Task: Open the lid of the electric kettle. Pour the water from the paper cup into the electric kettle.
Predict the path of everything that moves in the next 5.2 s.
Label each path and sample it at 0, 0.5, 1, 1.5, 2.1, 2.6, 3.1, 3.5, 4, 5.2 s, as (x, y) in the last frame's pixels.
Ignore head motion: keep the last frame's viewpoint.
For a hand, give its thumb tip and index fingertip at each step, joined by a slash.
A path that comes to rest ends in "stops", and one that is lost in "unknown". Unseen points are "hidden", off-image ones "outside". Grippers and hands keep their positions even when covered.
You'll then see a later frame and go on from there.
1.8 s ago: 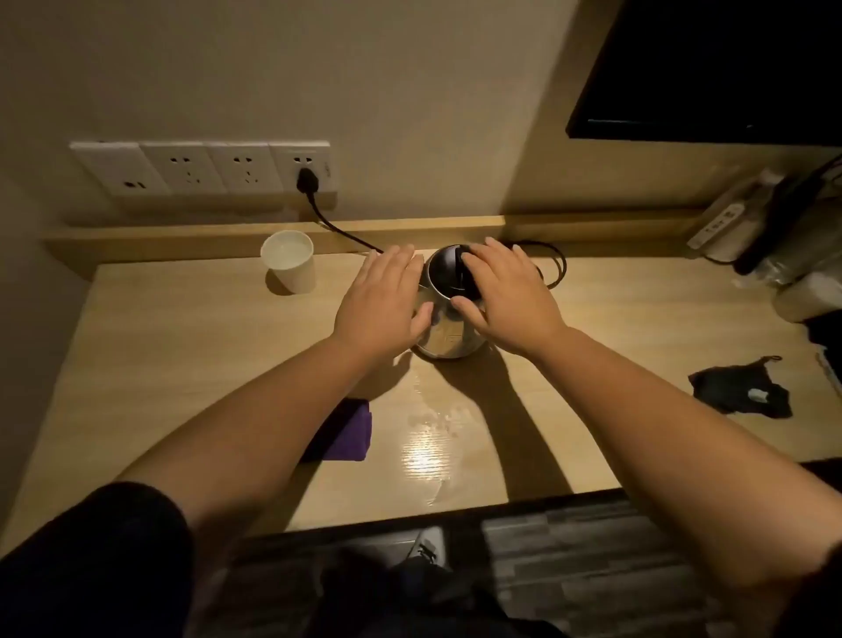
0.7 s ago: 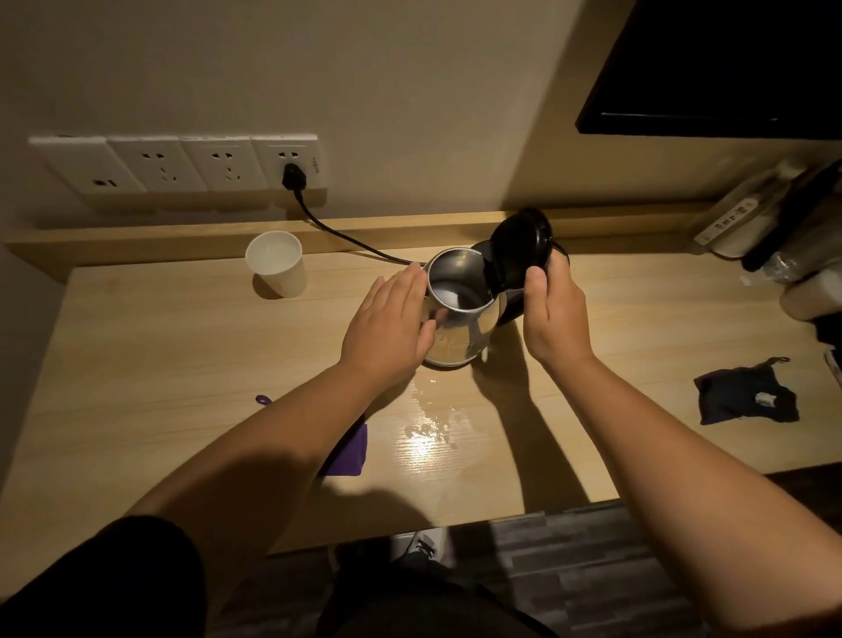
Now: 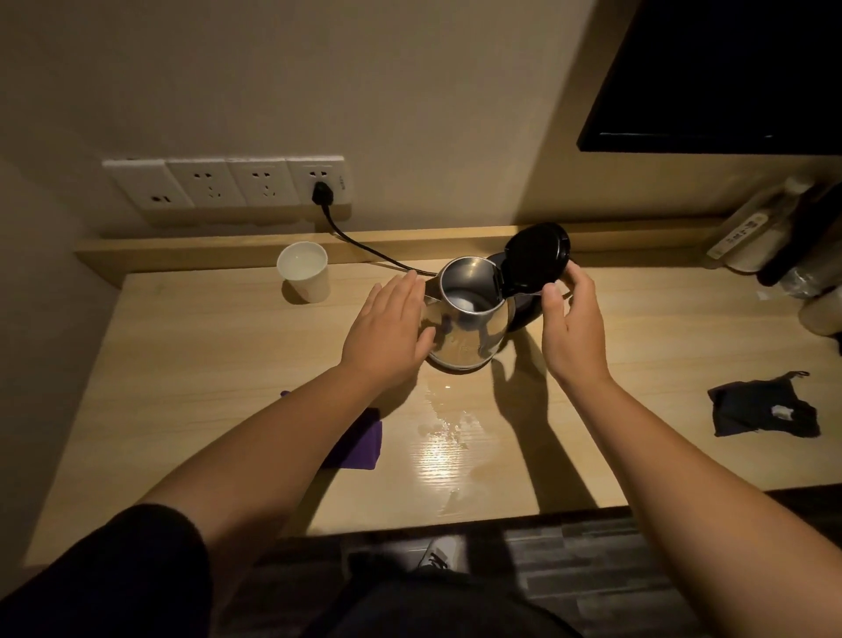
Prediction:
white paper cup: (305, 271) (305, 271) (305, 271) (304, 267) (307, 269) (346, 254) (408, 224) (436, 236) (441, 245) (442, 251)
left hand: (431, 322)/(419, 274) (338, 361)/(320, 321) (291, 328)/(275, 298) (324, 290)/(288, 252) (324, 287)/(295, 259) (359, 278)/(333, 233) (411, 257)/(400, 194) (435, 267)/(432, 206) (436, 272)/(441, 215) (431, 276)/(446, 221)
right hand: (551, 284)/(559, 262) (406, 421)/(411, 402) (386, 407)/(420, 375) stops

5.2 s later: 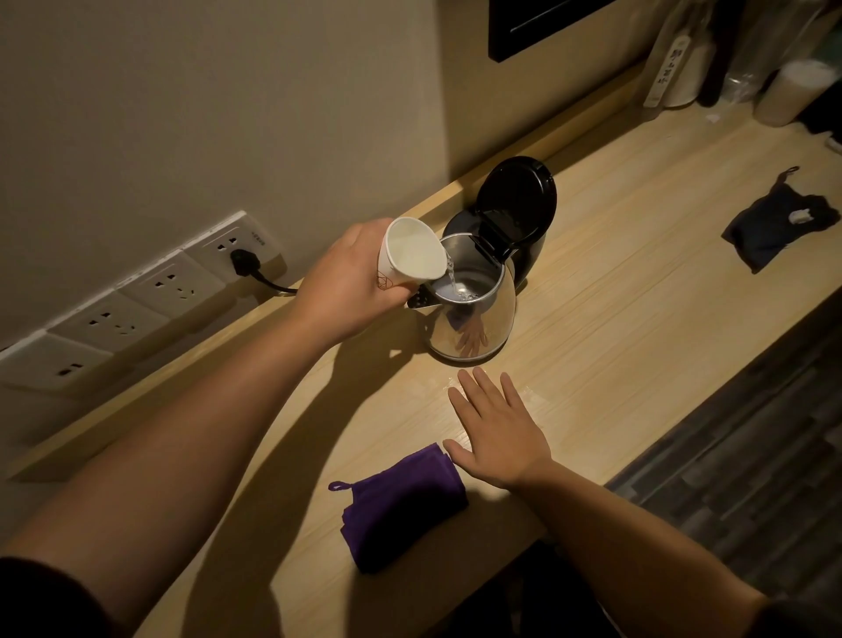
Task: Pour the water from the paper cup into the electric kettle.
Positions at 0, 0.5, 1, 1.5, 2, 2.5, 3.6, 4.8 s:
white paper cup: (410, 253) (411, 253) (416, 246) (416, 243) (418, 241) (419, 242) (428, 238) (454, 239)
left hand: (415, 285)/(396, 217) (414, 291)/(402, 218) (419, 286)/(412, 211) (418, 286)/(413, 209) (420, 284)/(416, 209) (423, 286)/(420, 207) (442, 279)/(443, 202) (457, 274)/(470, 197)

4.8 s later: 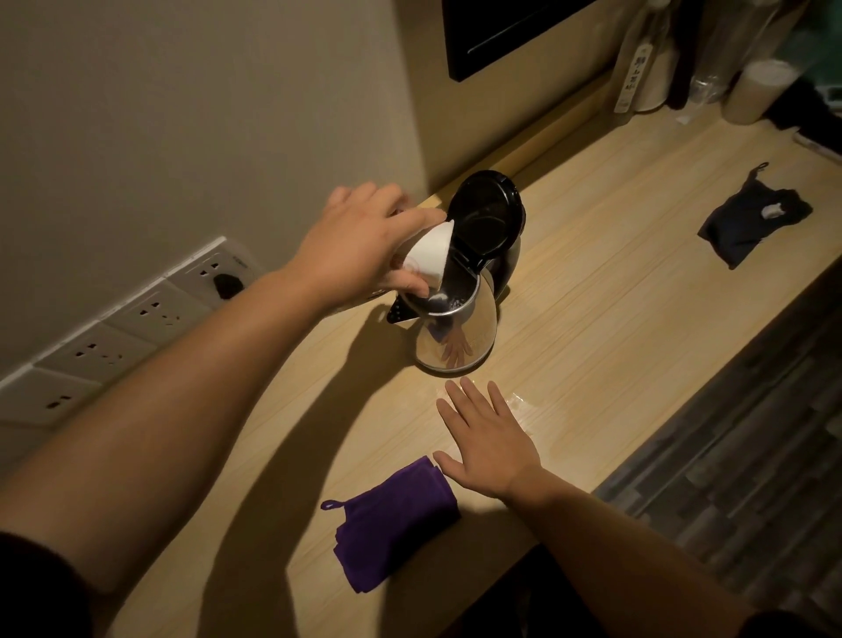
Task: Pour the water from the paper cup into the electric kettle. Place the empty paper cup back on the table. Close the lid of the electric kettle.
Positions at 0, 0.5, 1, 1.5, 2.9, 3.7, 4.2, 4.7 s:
white paper cup: (426, 255) (329, 309) (237, 435) (244, 406) (256, 367) stops
left hand: (430, 289)/(439, 214) (335, 313)/(292, 272) (255, 449)/(199, 420) (257, 420)/(213, 399) (251, 438)/(206, 419) (316, 469)/(274, 421) (413, 381)/(367, 342) (435, 331)/(391, 292)
right hand: (433, 448)/(441, 398) (432, 449)/(440, 399) (296, 400)/(294, 375) (260, 372)/(244, 366) (285, 385)/(290, 355) (377, 449)/(370, 395) (492, 353)/(487, 314) (520, 192)/(495, 191)

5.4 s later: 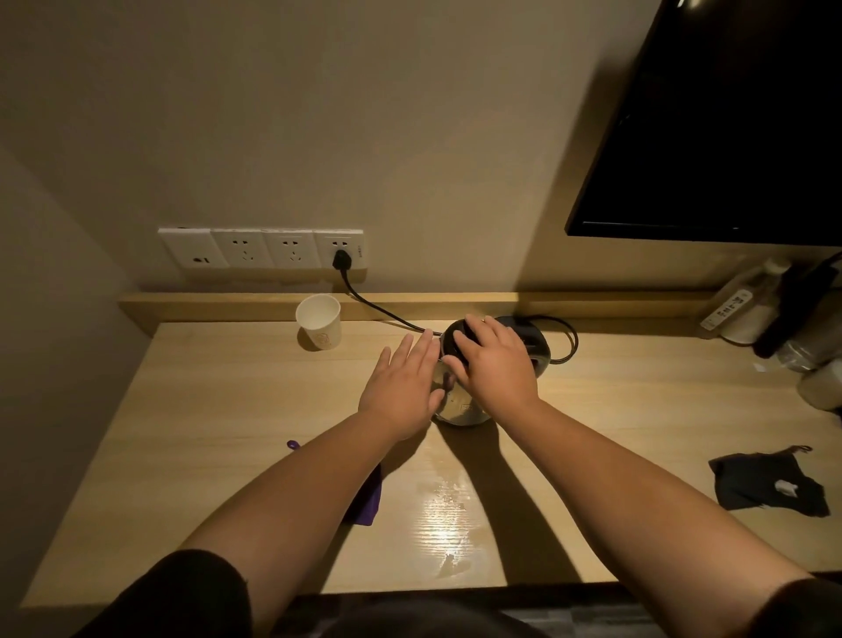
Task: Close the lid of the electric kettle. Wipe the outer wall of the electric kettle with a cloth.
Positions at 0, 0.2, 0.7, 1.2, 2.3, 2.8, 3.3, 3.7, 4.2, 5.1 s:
stainless steel electric kettle: (460, 383) (460, 383) (460, 383) (460, 383) (460, 383) (460, 383) (460, 383) (460, 383) (466, 385) (478, 385)
black kettle lid: (464, 339) (463, 341) (464, 341) (464, 341) (473, 345) (473, 345) (473, 345) (473, 345) (472, 358) (522, 372)
purple cloth: (364, 497) (364, 497) (364, 497) (364, 497) (364, 497) (340, 480) (342, 490) (344, 493) (363, 454) (431, 380)
left hand: (443, 384)/(436, 334) (443, 384)/(436, 334) (444, 385)/(437, 334) (444, 386)/(436, 335) (331, 520)/(325, 477) (355, 508)/(364, 465) (353, 506)/(353, 480) (339, 455)/(342, 464) (359, 410)/(373, 422) (428, 354)/(422, 333)
right hand: (449, 355)/(459, 337) (452, 358)/(461, 342) (453, 356)/(459, 337) (455, 358)/(458, 338) (415, 533)/(417, 499) (410, 538)/(424, 493) (412, 532)/(425, 493) (531, 348)/(552, 359) (447, 316)/(461, 314) (478, 325)/(478, 295)

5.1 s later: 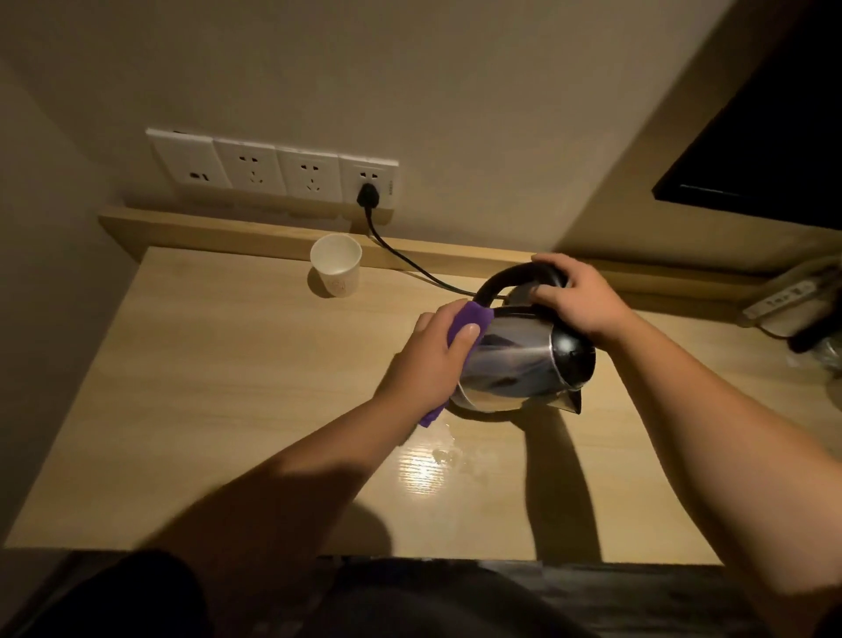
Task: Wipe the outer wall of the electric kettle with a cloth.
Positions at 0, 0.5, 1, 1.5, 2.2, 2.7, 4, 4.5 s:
black kettle lid: (574, 353) (567, 364) (561, 367) (550, 369) (553, 364) (552, 370) (563, 366) (564, 364)
purple cloth: (457, 345) (511, 325) (470, 320) (472, 329) (450, 323) (489, 338) (427, 366) (471, 381)
left hand: (470, 323)/(463, 296) (531, 334)/(525, 310) (470, 307)/(463, 299) (471, 319)/(464, 306) (452, 320)/(441, 306) (497, 359)/(491, 332) (433, 393)/(433, 357) (467, 418)/(482, 374)
right hand: (528, 293)/(529, 258) (526, 282)/(525, 264) (526, 289)/(530, 264) (519, 284)/(526, 263) (544, 287)/(545, 272) (552, 300)/(551, 290) (555, 316)/(554, 320) (560, 313)/(562, 315)

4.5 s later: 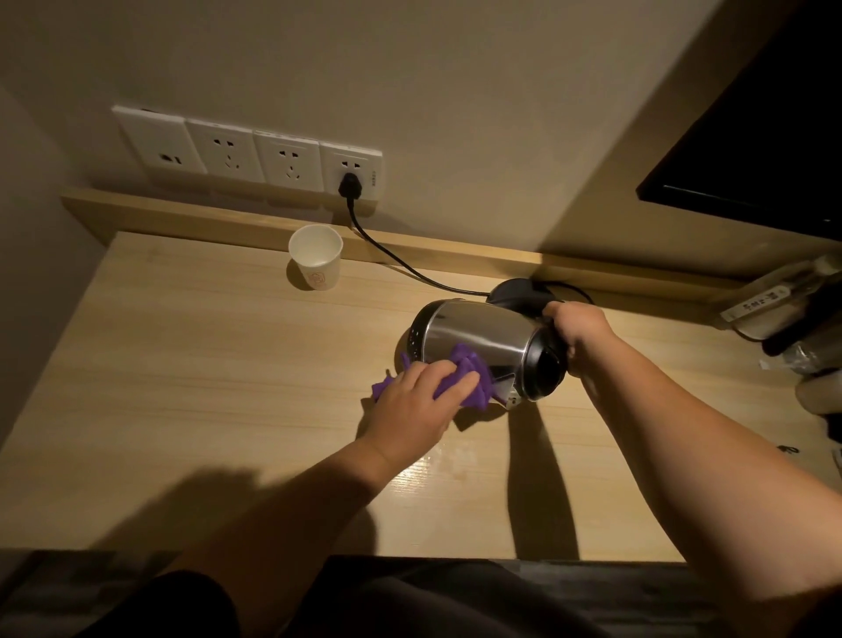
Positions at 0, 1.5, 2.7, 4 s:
stainless steel electric kettle: (483, 349) (477, 358) (455, 338) (461, 330)
black kettle lid: (545, 363) (543, 371) (504, 352) (493, 295)
purple cloth: (450, 379) (420, 312) (400, 408) (381, 348)
left hand: (446, 416)/(462, 372) (419, 301)/(419, 294) (398, 401)/(399, 391) (388, 312)/(385, 304)
right hand: (542, 312)/(544, 314) (525, 293)/(522, 274) (518, 291)/(524, 282) (509, 319)/(519, 339)

